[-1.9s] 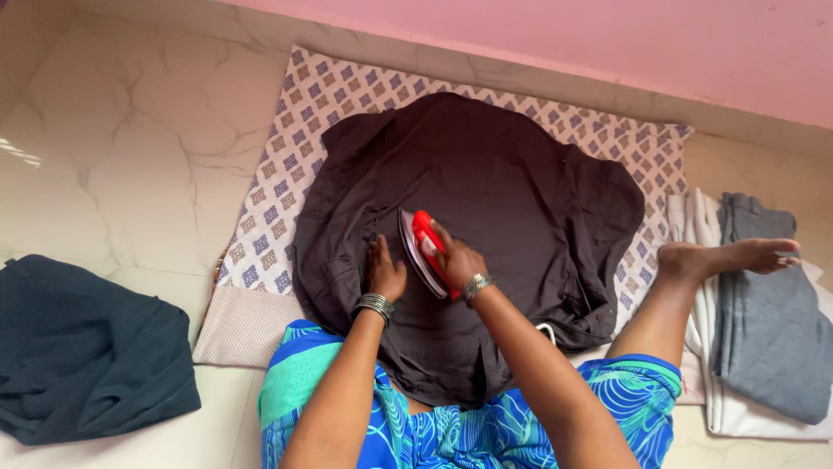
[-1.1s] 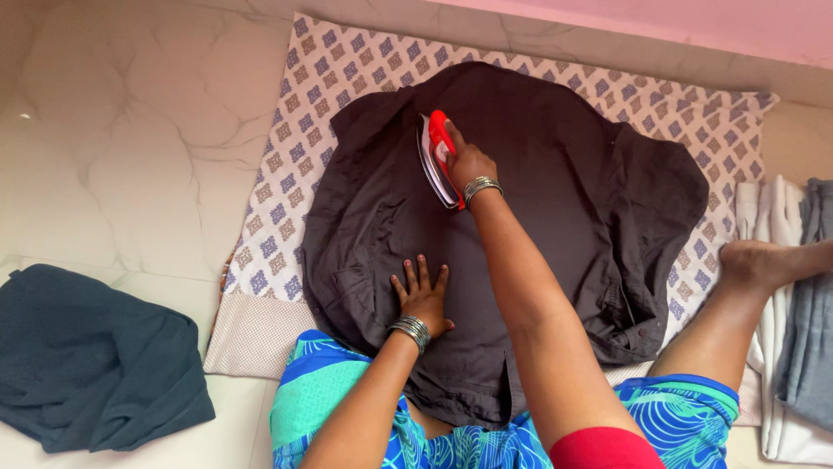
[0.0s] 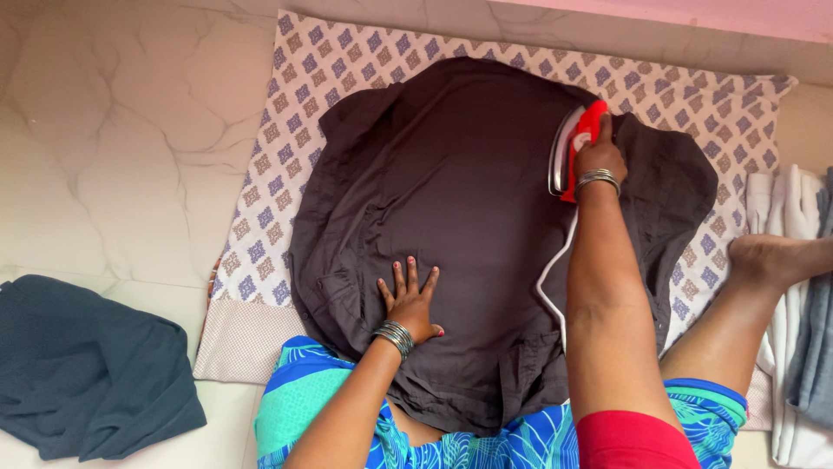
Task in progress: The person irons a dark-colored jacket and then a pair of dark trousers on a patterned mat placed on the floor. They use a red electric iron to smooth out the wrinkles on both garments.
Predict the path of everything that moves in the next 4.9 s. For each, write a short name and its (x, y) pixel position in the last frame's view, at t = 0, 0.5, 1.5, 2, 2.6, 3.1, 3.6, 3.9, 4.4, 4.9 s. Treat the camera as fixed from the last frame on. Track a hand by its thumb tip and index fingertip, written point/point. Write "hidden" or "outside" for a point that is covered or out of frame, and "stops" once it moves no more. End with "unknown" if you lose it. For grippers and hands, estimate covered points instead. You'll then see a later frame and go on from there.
red electric iron: (577, 150) (589, 194) (553, 306) (536, 330) (539, 353) (549, 343) (546, 345) (514, 374) (482, 324) (515, 287)
dark brown shirt-style jacket: (482, 241) (480, 249) (479, 256) (477, 250) (496, 259) (500, 264) (501, 267) (502, 265) (494, 255) (492, 257)
left hand: (442, 334)/(435, 266) (446, 339)/(439, 270) (442, 343)/(444, 284) (447, 342)/(444, 324) (478, 437)/(470, 392) (446, 410)/(467, 395) (472, 423)/(465, 403) (464, 362)/(462, 355) (457, 382)/(448, 339) (454, 386)/(438, 329)
right hand: (588, 141)/(610, 111) (602, 186)/(629, 162) (560, 306)/(586, 276) (546, 340)/(568, 304) (548, 357)/(566, 322) (553, 338)/(575, 313) (556, 351)/(574, 313) (523, 383)/(529, 344) (492, 326)/(502, 293) (524, 286)/(539, 253)

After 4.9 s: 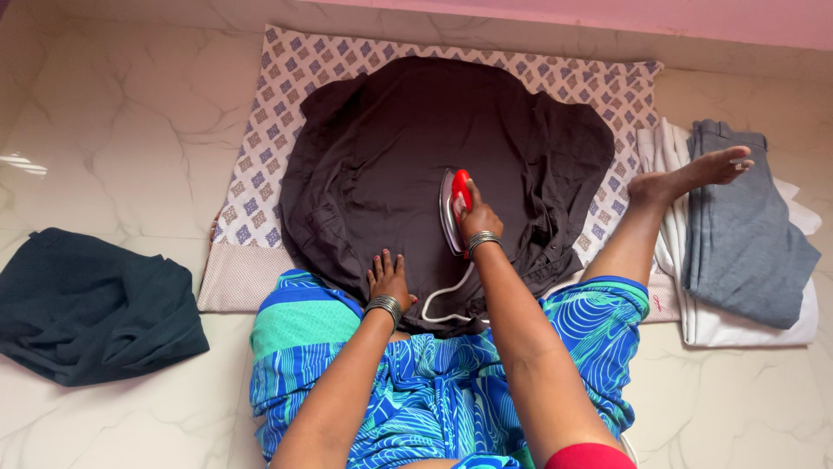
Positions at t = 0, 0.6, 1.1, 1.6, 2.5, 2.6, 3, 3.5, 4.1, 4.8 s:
red electric iron: (457, 211) (503, 217) (505, 242) (482, 258) (566, 218) (620, 218) outside (710, 233) (624, 188) (616, 186)
right hand: (463, 209)/(472, 181) (509, 216)/(523, 189) (509, 244)/(527, 217) (485, 255)/(498, 231) (578, 260)/(587, 237) (627, 263)/(640, 243) outside (724, 251)/(732, 239) (618, 200)/(638, 195) (599, 209)/(624, 203)

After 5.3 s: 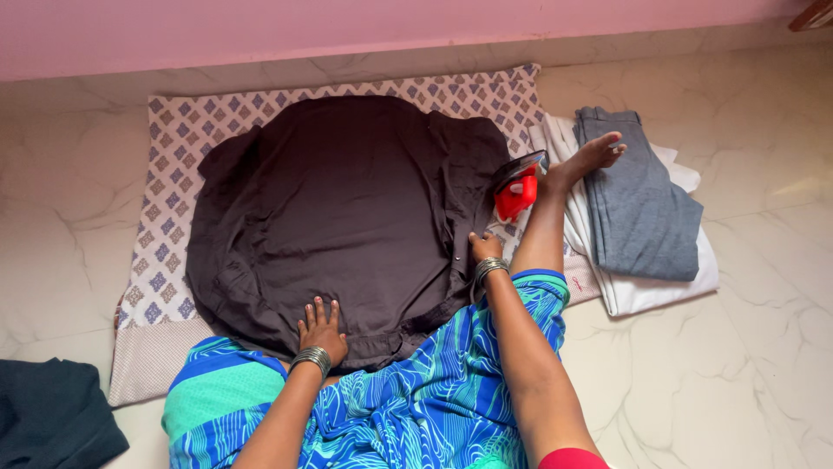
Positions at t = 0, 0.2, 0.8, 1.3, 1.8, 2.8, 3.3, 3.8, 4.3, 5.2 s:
dark brown shirt-style jacket: (345, 229) (343, 230) (331, 234) (315, 234) (308, 237) (313, 237) (321, 244) (332, 256) (321, 269) (322, 256)
right hand: (468, 228)/(479, 233) (456, 226)/(460, 221) (428, 219)/(435, 207) (407, 178)/(424, 164) (332, 242)/(334, 218) (454, 286)/(461, 290) (449, 244)/(439, 247) (502, 260)/(522, 253) (413, 319)/(410, 296) (351, 368)/(352, 362)

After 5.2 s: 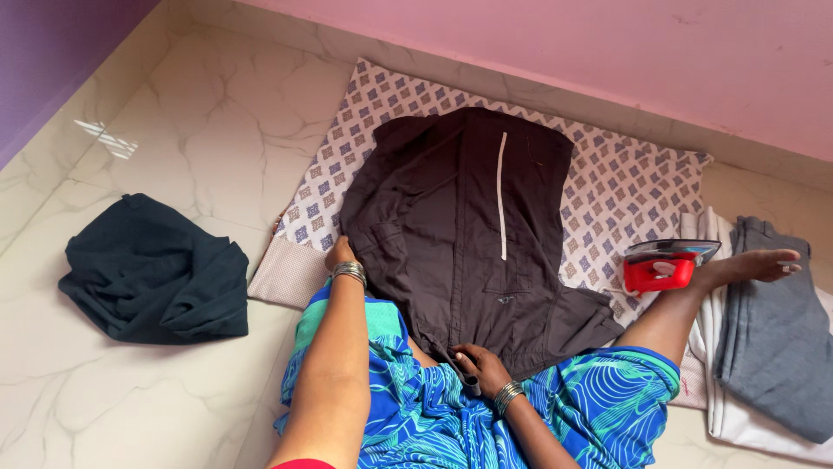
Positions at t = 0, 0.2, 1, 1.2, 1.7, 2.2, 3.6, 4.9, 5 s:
dark brown shirt-style jacket: (462, 245) (463, 246) (464, 245) (462, 245) (489, 249) (484, 245) (470, 247) stops
left hand: (343, 229)/(344, 239) (342, 228)/(337, 237) (370, 227)/(353, 235) (346, 223)/(340, 231) (437, 323)/(465, 307) (433, 306)/(425, 285) (436, 335)/(457, 317) (396, 236)/(366, 228) (396, 236)/(366, 227)
right hand: (457, 355)/(454, 350) (458, 355)/(455, 350) (460, 354)/(457, 347) (459, 352)/(456, 346) (465, 347)/(461, 342) (475, 272)/(504, 251) (450, 248)/(458, 228) (485, 174)/(517, 176) (489, 181)/(520, 189)

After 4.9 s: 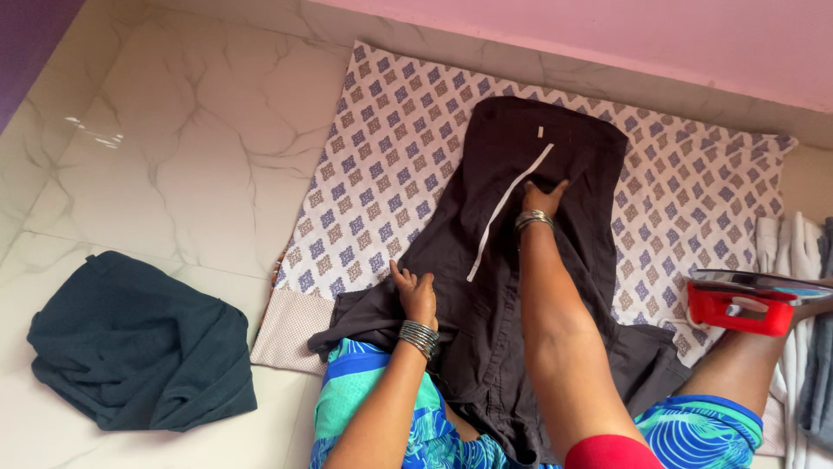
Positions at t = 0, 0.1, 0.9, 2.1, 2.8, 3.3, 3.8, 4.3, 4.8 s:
left hand: (430, 275)/(392, 261) (431, 275)/(392, 261) (466, 291)/(465, 285) (490, 323)/(472, 324) (491, 318)/(467, 274) (494, 317)/(480, 291) (460, 274)/(445, 250) (455, 272)/(436, 253) (464, 277)/(440, 264)
right hand: (528, 180)/(566, 180) (532, 189)/(569, 194) (372, 217)/(363, 197) (520, 155)/(523, 162) (425, 200)/(435, 169) (550, 139)/(543, 127) (555, 202)/(572, 190) (477, 168)/(490, 138) (530, 149)/(540, 146)

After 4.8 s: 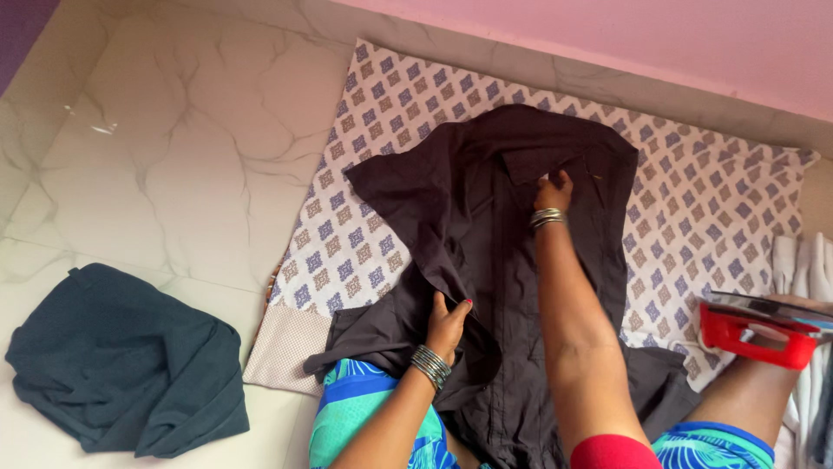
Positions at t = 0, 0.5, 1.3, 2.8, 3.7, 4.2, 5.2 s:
dark brown shirt-style jacket: (514, 289) (513, 293) (516, 293) (548, 303) (543, 298) stops
left hand: (469, 301)/(444, 284) (476, 304)/(446, 280) (492, 318)/(465, 269) (558, 456)/(557, 438) (389, 330)/(374, 316) (366, 308)/(359, 297) (542, 418)/(552, 376)
right hand: (540, 167)/(551, 164) (483, 151)/(495, 126) (529, 137)/(527, 141) (549, 356)/(557, 340) (549, 402)/(554, 386) (537, 437)/(548, 418) (569, 389)/(576, 367)

